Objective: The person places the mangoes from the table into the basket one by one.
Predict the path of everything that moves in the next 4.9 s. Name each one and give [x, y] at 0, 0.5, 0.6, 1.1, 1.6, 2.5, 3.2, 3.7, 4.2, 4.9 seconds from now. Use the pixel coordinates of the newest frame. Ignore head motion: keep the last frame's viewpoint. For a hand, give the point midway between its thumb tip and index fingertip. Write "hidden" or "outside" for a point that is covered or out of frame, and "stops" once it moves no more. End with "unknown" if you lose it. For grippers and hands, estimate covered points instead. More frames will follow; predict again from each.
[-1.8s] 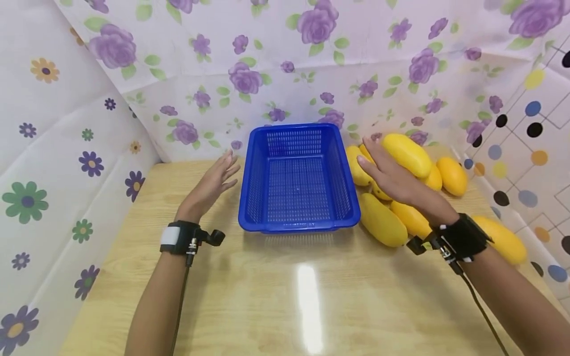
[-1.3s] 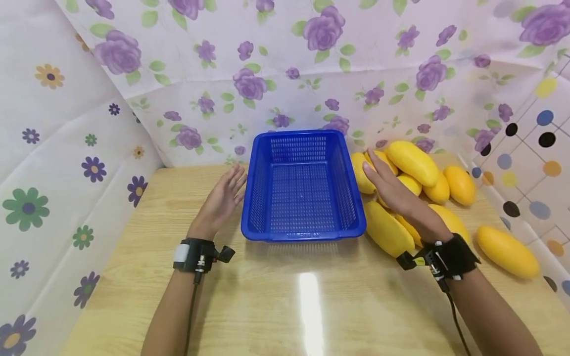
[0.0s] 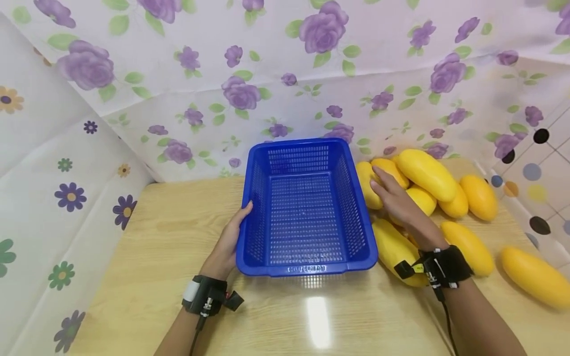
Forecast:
yellow mango: [369, 185] [369, 185] [369, 185] [367, 181] [367, 183] [368, 182] [381, 167] [381, 162] [370, 168] [348, 178]
right hand: [367, 173] [356, 181] [357, 182] [358, 185] [357, 186] [362, 181] [379, 166] [379, 164] [367, 169] [345, 180]

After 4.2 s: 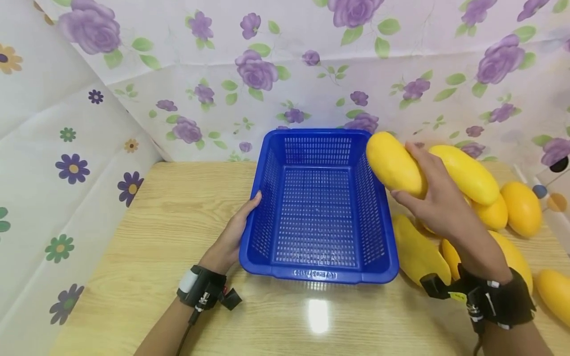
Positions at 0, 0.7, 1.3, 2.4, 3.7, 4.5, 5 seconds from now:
yellow mango: [396, 166] [371, 175] [350, 187] [320, 240] [316, 251] [320, 252] [322, 251]
right hand: [394, 166] [368, 177] [348, 191] [319, 241] [320, 248] [320, 244] [325, 233]

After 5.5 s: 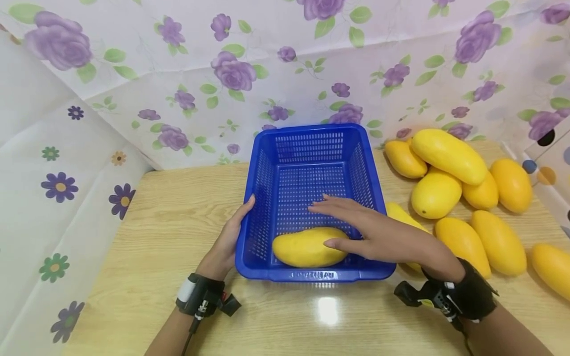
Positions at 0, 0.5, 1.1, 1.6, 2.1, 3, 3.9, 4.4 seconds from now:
right hand: [316, 224] [325, 211] [347, 185] [364, 171] [384, 152] [441, 135] [438, 140] [435, 143]

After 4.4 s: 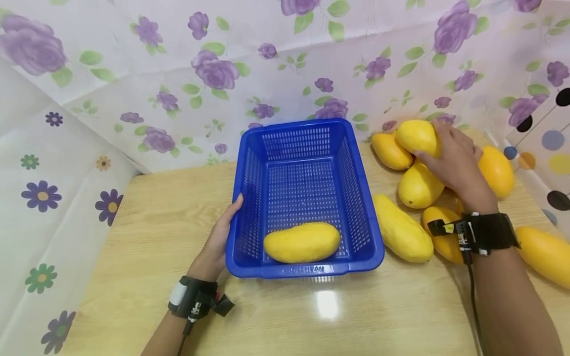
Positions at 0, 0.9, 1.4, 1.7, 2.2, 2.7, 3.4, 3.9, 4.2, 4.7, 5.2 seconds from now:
long yellow mango: [433, 144] [431, 146] [431, 142] [431, 141] [427, 139] [417, 139] [400, 140] [383, 145] [377, 146] [362, 154] [341, 168]
right hand: [419, 135] [417, 135] [418, 133] [419, 132] [416, 131] [410, 132] [395, 135] [380, 144] [376, 145] [360, 153] [339, 167]

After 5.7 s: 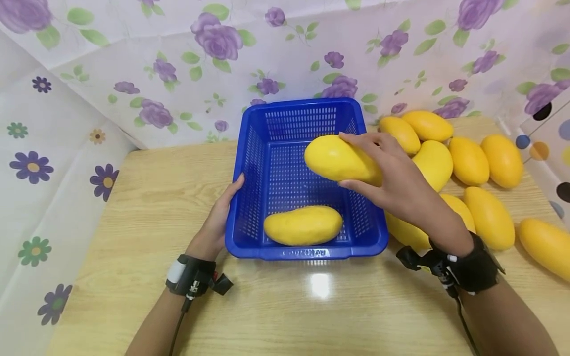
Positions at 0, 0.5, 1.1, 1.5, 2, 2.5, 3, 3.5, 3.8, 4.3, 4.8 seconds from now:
long yellow mango: [345, 161] [339, 166] [323, 175] [302, 189] [305, 190] [308, 190] [309, 190] [309, 192] [310, 193] [311, 193] [314, 195]
right hand: [337, 161] [331, 166] [314, 174] [293, 188] [294, 188] [297, 186] [299, 185] [302, 189] [302, 188] [302, 189] [305, 185]

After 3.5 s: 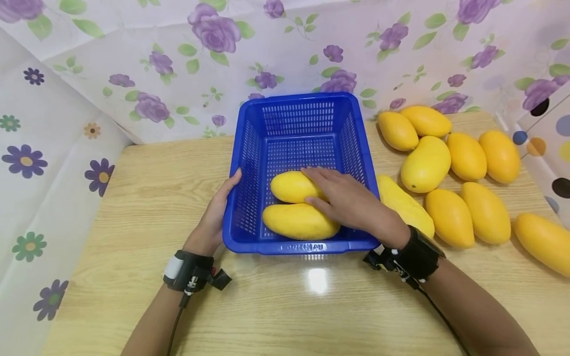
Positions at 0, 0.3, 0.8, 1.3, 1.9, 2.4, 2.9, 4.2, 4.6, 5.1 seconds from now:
right hand: [300, 184] [301, 184] [300, 184] [303, 180] [348, 155] [381, 144] [415, 143] [404, 159] [409, 157] [411, 157]

